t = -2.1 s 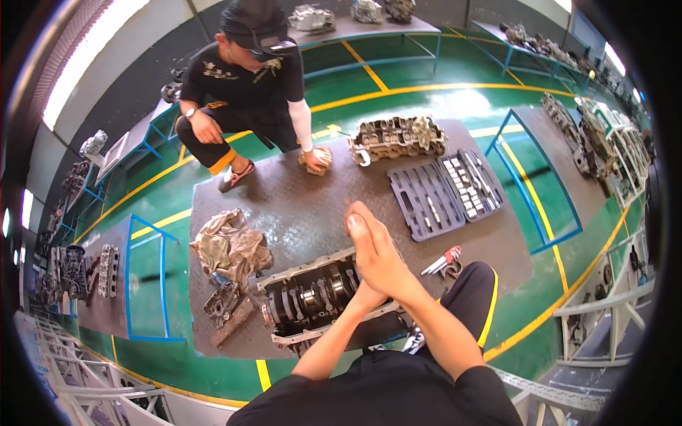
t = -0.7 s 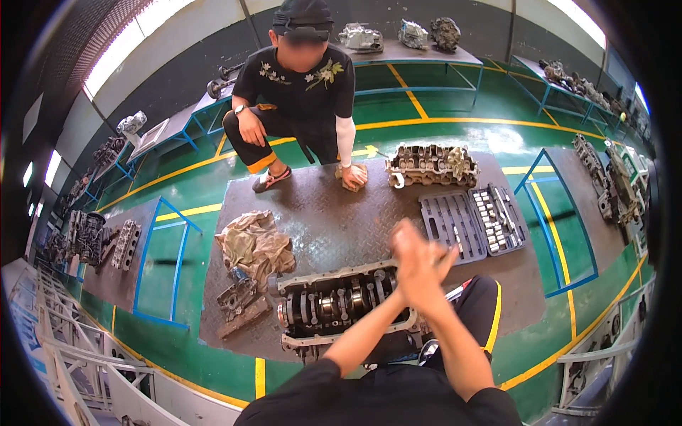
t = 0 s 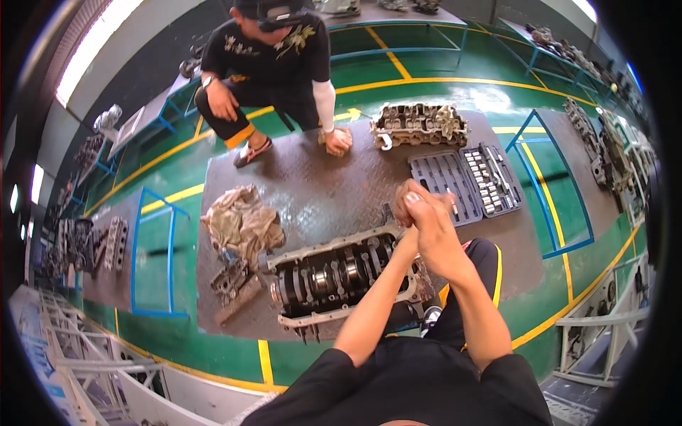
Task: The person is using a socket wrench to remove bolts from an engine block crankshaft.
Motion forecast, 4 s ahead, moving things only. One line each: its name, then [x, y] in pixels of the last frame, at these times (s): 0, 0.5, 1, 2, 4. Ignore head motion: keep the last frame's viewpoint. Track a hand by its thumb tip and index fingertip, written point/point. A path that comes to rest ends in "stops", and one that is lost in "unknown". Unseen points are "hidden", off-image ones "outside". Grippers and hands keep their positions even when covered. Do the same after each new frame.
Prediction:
metal speed-handle socket wrench: [424, 211] [427, 223] [411, 212] [394, 208] [409, 199]
left hand: [419, 243]/[415, 229] [440, 209]/[429, 219] [457, 227]/[438, 217] [402, 187]/[408, 201] [422, 201]/[418, 189]
right hand: [412, 198]/[410, 216] [400, 229]/[396, 213] [390, 202]/[380, 196] [415, 200]/[406, 191] [423, 184]/[425, 204]

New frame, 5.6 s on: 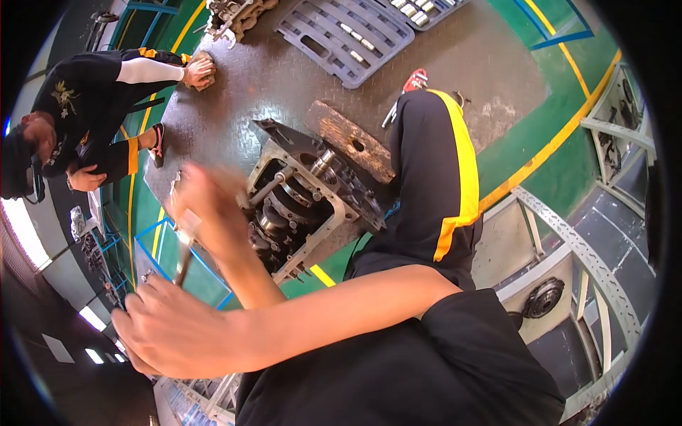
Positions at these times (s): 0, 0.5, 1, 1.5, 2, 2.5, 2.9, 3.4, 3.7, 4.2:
metal speed-handle socket wrench: [190, 222] [177, 218] [160, 296] [211, 319] [208, 301] [203, 279] [226, 283] [255, 295] [249, 281] [228, 307]
left hand: [207, 192]/[219, 218] [160, 175]/[186, 198] [168, 187]/[208, 238] [224, 259]/[240, 264] [217, 234]/[234, 231] [208, 223]/[237, 230] [219, 272]/[243, 284] [249, 286]/[267, 297] [242, 274]/[259, 272] [245, 261]/[264, 262]
right hand: [137, 347]/[145, 331] [110, 315]/[124, 295] [113, 374]/[109, 353] [132, 375]/[136, 348] [173, 373]/[187, 358] [120, 328]/[145, 308] [261, 171]/[250, 155] [290, 167]/[283, 156] [220, 202]/[213, 181] [167, 352]/[180, 335]

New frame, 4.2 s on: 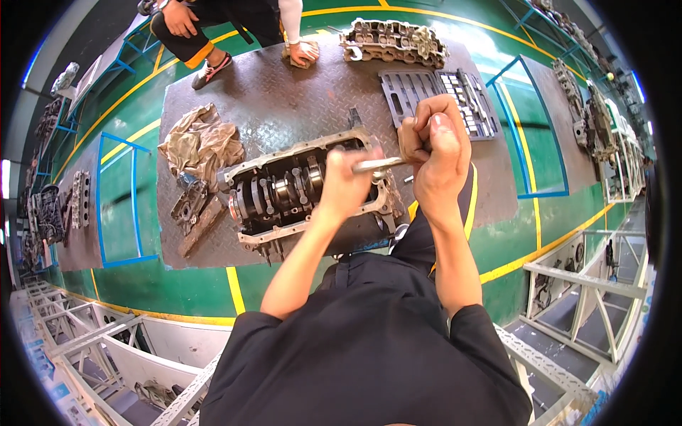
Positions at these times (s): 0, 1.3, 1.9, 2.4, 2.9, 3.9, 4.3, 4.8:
metal speed-handle socket wrench: [364, 166] [391, 180] [413, 131] [389, 139] [387, 148] [404, 153] [390, 173] [388, 149]
left hand: [380, 157]/[373, 173] [366, 155]/[354, 133] [420, 125]/[429, 94] [380, 146]/[384, 138] [382, 148]/[383, 152] [420, 161]/[426, 167] [395, 196]/[400, 199] [386, 165]/[391, 171]
right hand: [431, 112]/[413, 121] [400, 97]/[387, 110] [429, 116]/[414, 123] [436, 84]/[423, 93] [425, 114]/[412, 120] [335, 97]/[331, 101] [407, 105]/[397, 126] [455, 74]/[447, 98]

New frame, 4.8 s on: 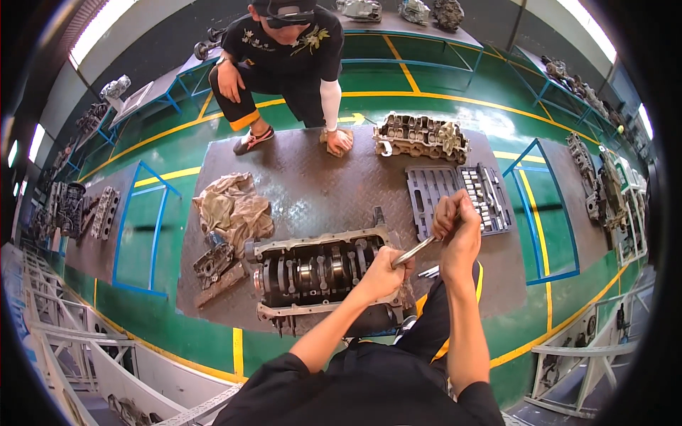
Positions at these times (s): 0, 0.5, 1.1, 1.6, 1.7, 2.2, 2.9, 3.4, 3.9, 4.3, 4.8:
metal speed-handle socket wrench: [403, 258] [420, 249] [395, 308] [411, 241] [394, 263] [427, 262] [402, 236] [404, 311] [427, 271] [292, 292] [270, 301]
left hand: [401, 268]/[405, 273] [431, 244]/[432, 238] [405, 276]/[406, 283] [400, 266]/[400, 260] [397, 257]/[399, 256] [414, 255]/[413, 248] [391, 239]/[395, 245] [416, 304]/[417, 308] [447, 289]/[448, 298] [304, 300]/[311, 297] [279, 299]/[273, 280]
right hand: [464, 198]/[455, 219] [451, 261]/[439, 278] [421, 261]/[417, 252] [388, 272]/[393, 266] [449, 240]/[431, 248] [412, 267]/[412, 253] [443, 239]/[432, 257] [408, 243]/[402, 251] [467, 262]/[464, 255] [387, 282]/[391, 275] [396, 226]/[390, 206]

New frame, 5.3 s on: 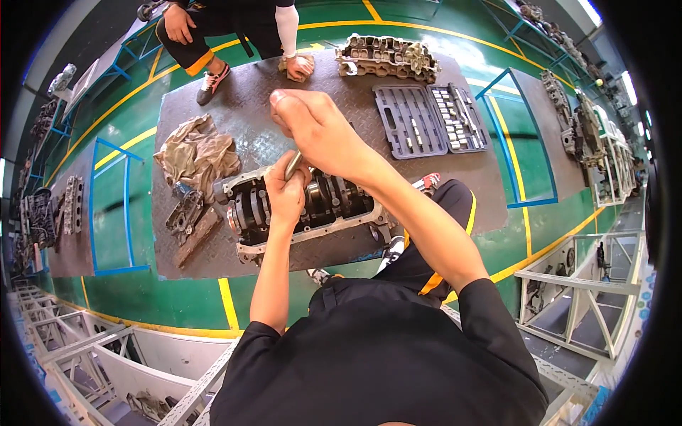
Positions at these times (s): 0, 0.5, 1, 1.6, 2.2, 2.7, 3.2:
metal speed-handle socket wrench: [291, 168] [291, 140] [293, 126] [284, 129] [283, 128] [349, 140] [362, 118]
left hand: [300, 172]/[309, 162] [296, 142]/[306, 138] [298, 129]/[308, 127] [293, 134]/[303, 131] [266, 119]/[283, 147] [384, 122]/[375, 128] [373, 123]/[363, 124]
right hand: [277, 99]/[289, 123] [321, 86]/[327, 120] [364, 175]/[366, 158] [313, 74]/[309, 107] [306, 65]/[307, 93] [300, 77]/[300, 98] [322, 83]/[321, 105]

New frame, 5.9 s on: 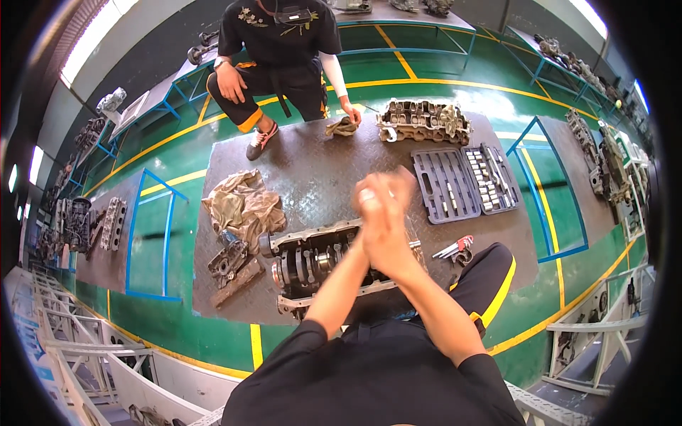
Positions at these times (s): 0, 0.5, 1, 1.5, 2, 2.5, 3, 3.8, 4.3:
metal speed-handle socket wrench: [388, 197] [386, 223] [366, 186] [391, 201] [392, 200] [371, 213] [391, 217] [282, 305] [313, 280]
left hand: [379, 194]/[378, 193] [377, 206]/[378, 212] [403, 204]/[398, 208] [401, 192]/[402, 195] [400, 186]/[396, 198] [384, 208]/[388, 210] [433, 211]/[427, 208] [271, 319]/[285, 328] [304, 286]/[312, 306]
right hand: [373, 177]/[372, 188] [395, 168]/[387, 186] [404, 168]/[402, 185] [391, 177]/[388, 199] [358, 161]/[359, 176] [411, 150]/[408, 173] [360, 130]/[352, 135] [378, 241]/[375, 234] [367, 227]/[365, 223]

